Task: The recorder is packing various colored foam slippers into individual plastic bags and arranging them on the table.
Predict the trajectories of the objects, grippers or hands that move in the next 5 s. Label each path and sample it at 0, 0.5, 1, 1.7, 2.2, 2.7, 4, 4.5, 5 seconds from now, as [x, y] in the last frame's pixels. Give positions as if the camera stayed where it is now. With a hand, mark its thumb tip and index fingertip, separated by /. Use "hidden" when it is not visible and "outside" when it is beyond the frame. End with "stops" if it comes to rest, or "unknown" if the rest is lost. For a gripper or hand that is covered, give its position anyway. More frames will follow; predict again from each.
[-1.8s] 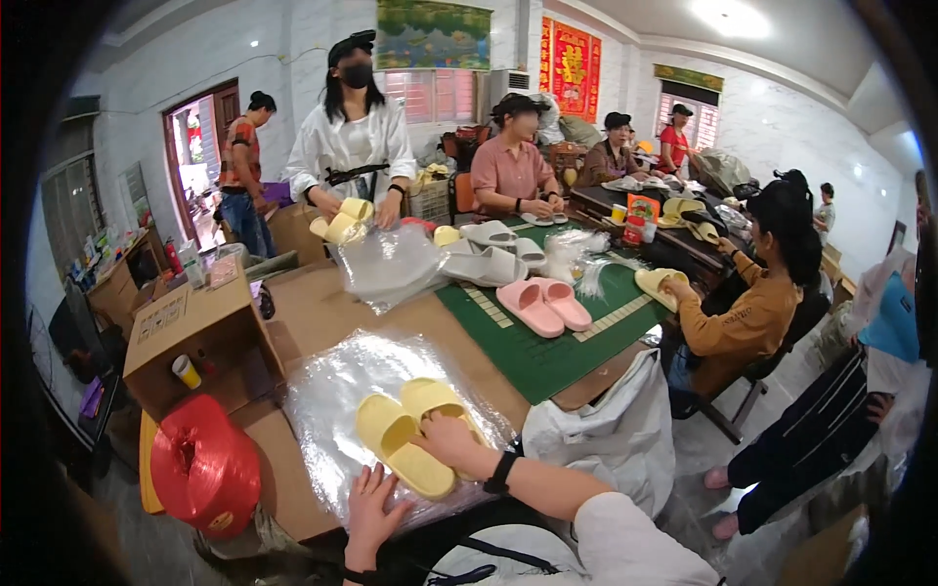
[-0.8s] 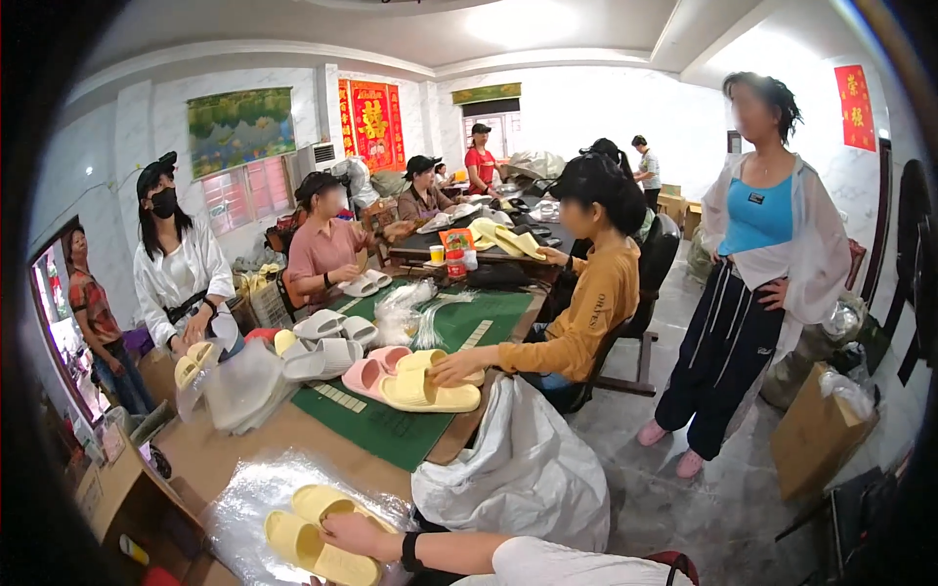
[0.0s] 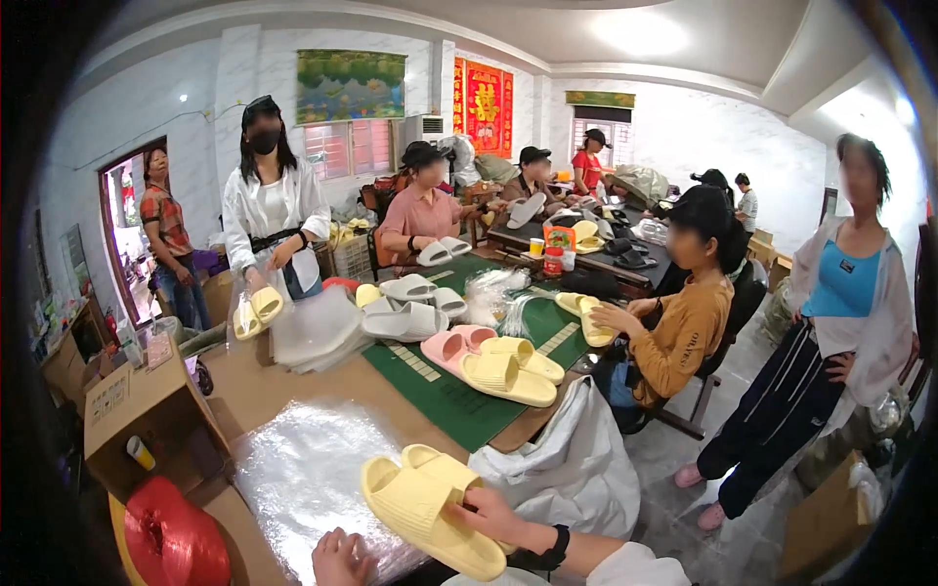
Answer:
pair of yellow foam slippers: [432, 508] [445, 504] [482, 477] [436, 545] [382, 542] [331, 495] stops
clear plastic bag: [325, 483] [325, 483] [337, 489] [330, 493] [325, 496] [321, 499] [335, 500] stops
left hand: [367, 558]/[353, 537] [380, 557]/[370, 539] [362, 537]/[362, 528] [360, 527]/[360, 520] [378, 530]/[379, 516] [387, 543]/[392, 528] outside/[343, 580] [315, 554]/[322, 560] [320, 550]/[322, 555]
right hand: [447, 508]/[449, 508] [466, 504]/[476, 505] [502, 476]/[507, 479] [457, 549]/[471, 542] [401, 531]/[416, 528] [342, 499]/[351, 498] [452, 503]/[451, 503] [428, 479]/[431, 478] [364, 553]/[343, 530]

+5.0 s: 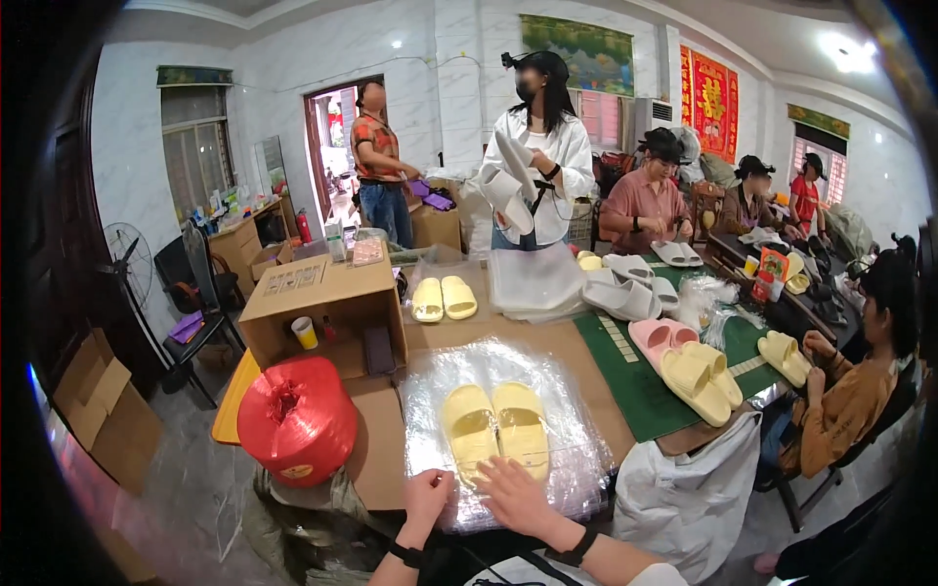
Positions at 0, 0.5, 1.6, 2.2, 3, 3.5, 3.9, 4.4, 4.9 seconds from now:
pair of yellow foam slippers: [495, 431] [495, 431] [495, 431] [498, 431] [507, 417] [512, 414] [488, 436] [299, 582] [345, 517]
clear plastic bag: [498, 432] [498, 429] [497, 430] [499, 432] [505, 423] [506, 420] [492, 435] outside [349, 520]
left hand: [449, 474]/[447, 479] [489, 486]/[480, 458] [487, 488]/[479, 461] [474, 475]/[436, 454] [482, 469]/[477, 440] [469, 481]/[476, 447] [473, 511]/[473, 482] outside [316, 500]/[327, 501]
right hand: [493, 493]/[489, 466] [489, 497]/[481, 471] [495, 496]/[501, 459] [531, 480]/[546, 446] [534, 476]/[555, 440] [545, 477]/[550, 455] [511, 506]/[521, 483] [508, 523]/[504, 506] [518, 523]/[519, 517]

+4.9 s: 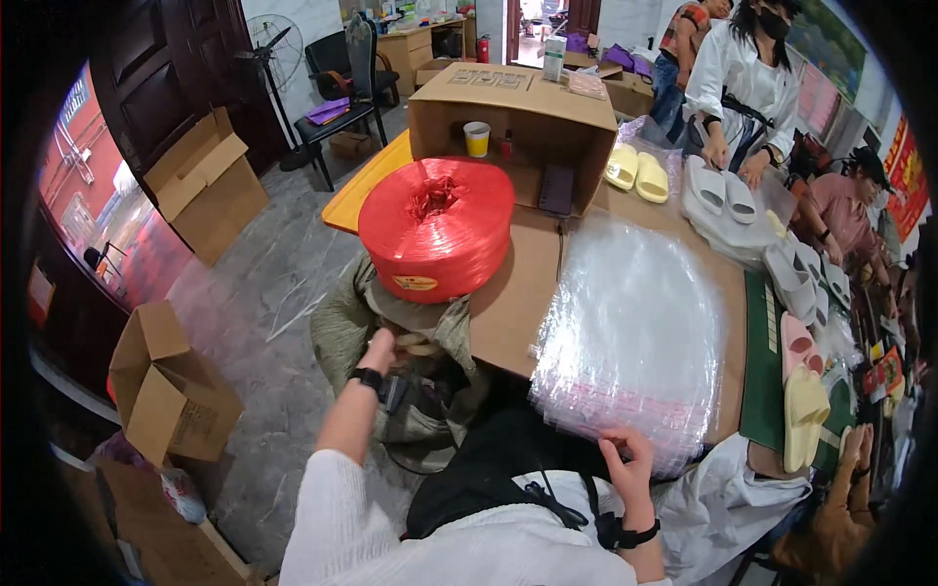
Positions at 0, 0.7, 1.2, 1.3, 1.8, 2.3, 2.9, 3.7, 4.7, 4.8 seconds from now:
pair of yellow foam slippers: [805, 418] [805, 418] [793, 402] [792, 402] [781, 400] [743, 434] [724, 458] [705, 464] [638, 378] [643, 350]
left hand: [392, 319]/[402, 323] [375, 328]/[367, 322] [517, 416]/[518, 387] [549, 419]/[561, 392] [587, 415]/[600, 387] [589, 409]/[605, 390] [607, 424]/[620, 384] [618, 372]/[616, 372] [647, 430]/[668, 425] [644, 429]/[664, 425]
right hand: [600, 442]/[605, 436] [685, 444]/[689, 438] [787, 419]/[799, 419] [785, 413]/[797, 415] [789, 401]/[793, 410] [742, 441]/[750, 426] [725, 464]/[732, 450] [706, 478]/[718, 466] [643, 390]/[655, 391] [639, 362]/[649, 366]

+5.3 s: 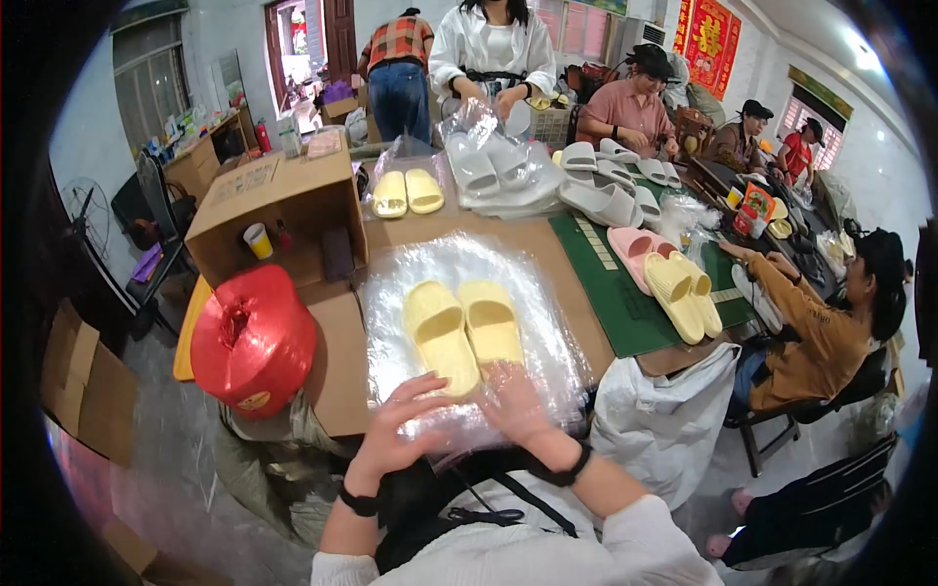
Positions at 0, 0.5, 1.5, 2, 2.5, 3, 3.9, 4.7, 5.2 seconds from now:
left hand: [435, 427]/[445, 405] [429, 424]/[428, 442] [389, 414]/[397, 405] [445, 419]/[437, 381] [448, 419]/[440, 383] [438, 420]/[429, 381] [425, 422]/[425, 384] [424, 416]/[427, 402] [425, 396]/[384, 362]
right hand: [479, 394]/[486, 369] [588, 378]/[586, 391] [543, 388]/[554, 388] [455, 416]/[450, 376] [510, 398]/[532, 358] [430, 420]/[436, 370] [486, 405]/[504, 362] [501, 423]/[510, 395] [499, 420]/[505, 396]

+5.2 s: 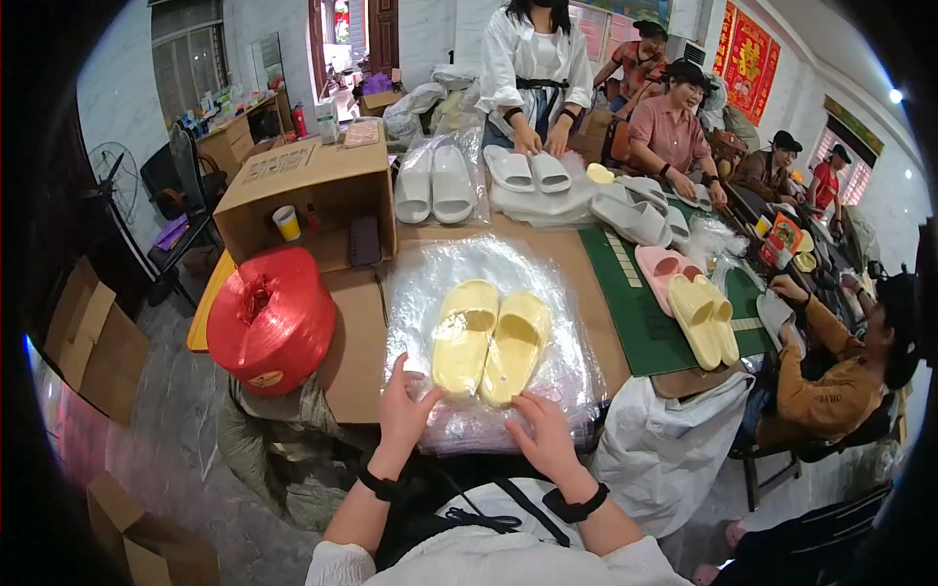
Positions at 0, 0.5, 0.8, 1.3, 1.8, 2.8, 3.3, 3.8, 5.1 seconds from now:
pair of yellow foam slippers: [491, 343] [494, 340] [513, 328] [530, 342] [255, 444] hidden hidden hidden [314, 442]
pair of yellow foam slippers: [703, 319] [703, 319] [703, 319] [703, 319] [703, 319] [703, 319] [703, 319] [700, 319] [638, 412]
clear plastic bag: [491, 349] [495, 344] [512, 332] [535, 342] [247, 443] hidden hidden hidden [312, 445]
left hand: [440, 392]/[403, 354] [459, 363]/[436, 343] [466, 376]/[460, 348] [486, 410]/[484, 375] [244, 510]/[228, 476] [273, 428]/[261, 417] [273, 438]/[262, 433] [367, 454]/[356, 444] [471, 376]/[469, 375]
right hand: [510, 425]/[519, 401] [513, 423]/[521, 399] [539, 397]/[563, 371] [524, 398]/[535, 377] [532, 406]/[539, 381] [530, 413]/[533, 401] [615, 394]/[622, 386] [702, 329]/[718, 324] [639, 424]/[643, 412]

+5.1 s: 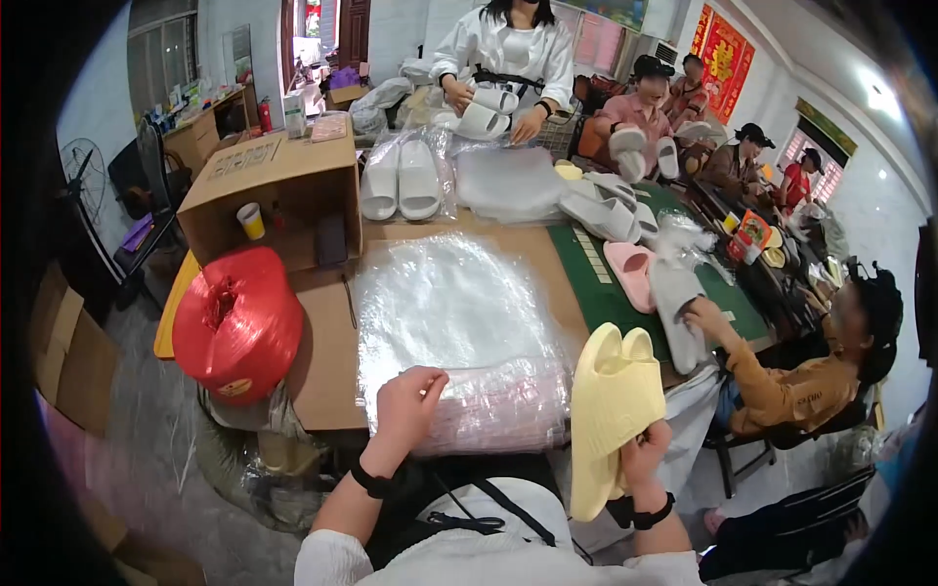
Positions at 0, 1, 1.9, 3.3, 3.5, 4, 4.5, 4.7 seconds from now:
pair of yellow foam slippers: [616, 410] [632, 401] [518, 462] [445, 338] [456, 322] stops
left hand: [444, 379]/[441, 378] [470, 423]/[469, 403] [467, 388]/[467, 383] [462, 425]/[468, 424] [441, 420]/[447, 416] [364, 458]/[359, 435] [345, 515]/[337, 497] [346, 509]/[344, 501]
right hand: [616, 421]/[620, 409] [639, 414]/[647, 413] [538, 473]/[553, 469] [448, 341]/[460, 346] [455, 327]/[465, 329] [517, 431]/[516, 410] [472, 426]/[463, 402] [408, 498]/[393, 491]

